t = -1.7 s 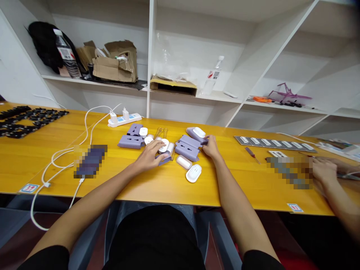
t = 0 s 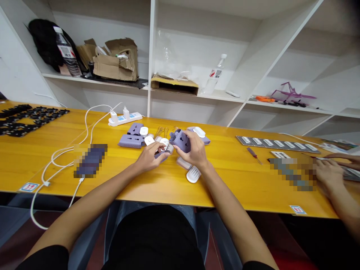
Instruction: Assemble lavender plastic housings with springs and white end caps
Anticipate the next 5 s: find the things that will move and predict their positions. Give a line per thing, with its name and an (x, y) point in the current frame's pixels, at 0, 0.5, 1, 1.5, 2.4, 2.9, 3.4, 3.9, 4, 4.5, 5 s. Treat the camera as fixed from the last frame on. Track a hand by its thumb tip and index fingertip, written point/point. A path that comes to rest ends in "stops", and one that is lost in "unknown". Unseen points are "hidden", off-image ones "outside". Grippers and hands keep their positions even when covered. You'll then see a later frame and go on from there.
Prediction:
long lavender housing: (181, 141) (179, 143) (184, 145) (185, 154) stops
small lavender plate: hidden hidden hidden (200, 160) (199, 159) (198, 154) (198, 153) (192, 143) (189, 142) (187, 142) (178, 147)
left hand: (168, 154)/(166, 149) (160, 143)/(159, 144) (161, 144)/(160, 145) (163, 147)/(162, 149) (164, 148)/(163, 150) (164, 148)/(163, 150) (164, 148)/(163, 150) (165, 151)/(166, 149) (165, 151)/(166, 149) (167, 153)/(167, 148) (166, 152)/(170, 145)
right hand: (175, 146)/(181, 132) (174, 148)/(177, 133) (179, 146)/(183, 138) (201, 146)/(200, 147) (201, 157)/(201, 158) (200, 160)/(199, 158) (202, 158)/(199, 156) (190, 144)/(190, 141) (188, 142)/(186, 141) (179, 144)/(179, 142) (174, 150)/(170, 145)

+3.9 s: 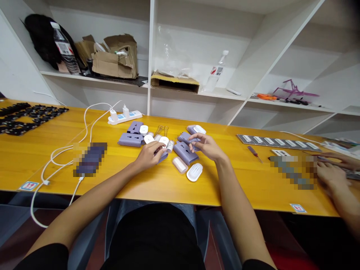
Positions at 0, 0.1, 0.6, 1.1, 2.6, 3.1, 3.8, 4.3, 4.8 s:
small lavender plate: (193, 141) (190, 140) (187, 141) (179, 146) (177, 146) (176, 146) (175, 151) stops
right hand: (190, 143)/(190, 139) (188, 141)/(187, 139) (180, 142)/(179, 141) (174, 148)/(171, 144) (173, 149)/(170, 143) (172, 149)/(170, 145) (170, 147)/(172, 151) (168, 150)/(172, 153) (169, 150)/(169, 152)

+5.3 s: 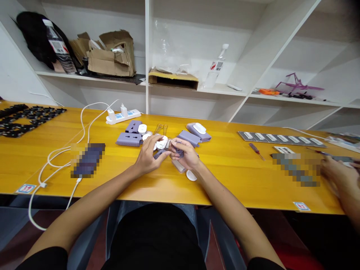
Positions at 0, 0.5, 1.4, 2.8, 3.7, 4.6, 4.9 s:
small lavender plate: hidden hidden (159, 190) (151, 143) (154, 142) (163, 146) (165, 147)
left hand: (167, 152)/(164, 139) (178, 174)/(171, 168) (179, 177)/(169, 175) (148, 128)/(154, 140) (156, 135)/(157, 139) (165, 147)/(169, 140) (165, 148)/(170, 141)
right hand: (172, 143)/(173, 146) (175, 138)/(176, 143) (175, 139)/(176, 144) (175, 147)/(174, 149) (171, 150)/(174, 152) (165, 152)/(168, 155) (166, 152)/(169, 155)

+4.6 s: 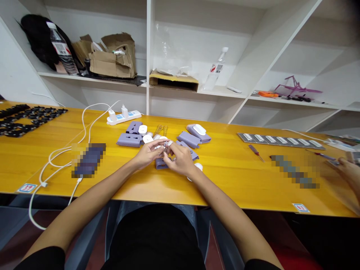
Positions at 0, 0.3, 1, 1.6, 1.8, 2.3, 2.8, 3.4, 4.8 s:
left hand: (165, 148)/(169, 140) (166, 149)/(171, 142) (167, 155)/(170, 142) (165, 156)/(170, 142) (165, 156)/(170, 143) (164, 153)/(168, 143) (164, 148)/(166, 141) (165, 148)/(168, 144) (164, 151)/(170, 141)
right hand: (166, 153)/(168, 155) (166, 152)/(169, 156) (166, 153)/(172, 155) (168, 152)/(172, 155) (168, 152)/(172, 155) (164, 151)/(170, 155) (164, 153)/(165, 146) stops

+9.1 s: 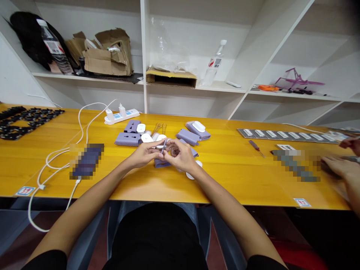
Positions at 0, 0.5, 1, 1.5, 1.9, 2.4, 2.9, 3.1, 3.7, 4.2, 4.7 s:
left hand: (164, 156)/(168, 140) (165, 154)/(166, 139) (166, 155)/(170, 144) (168, 156)/(172, 144) (167, 154)/(168, 133) (165, 155)/(168, 135) (165, 154)/(168, 136) (165, 154)/(167, 136) (164, 155)/(166, 137) (165, 153)/(169, 139) (162, 148)/(165, 136)
right hand: (164, 152)/(166, 147) (164, 153)/(167, 148) (165, 153)/(167, 148) (166, 150)/(168, 146) (165, 150)/(169, 145) (165, 151)/(168, 146) (166, 152)/(166, 149) (166, 152)/(166, 149) (164, 153)/(164, 152) (164, 155)/(162, 153) (166, 156)/(160, 154)

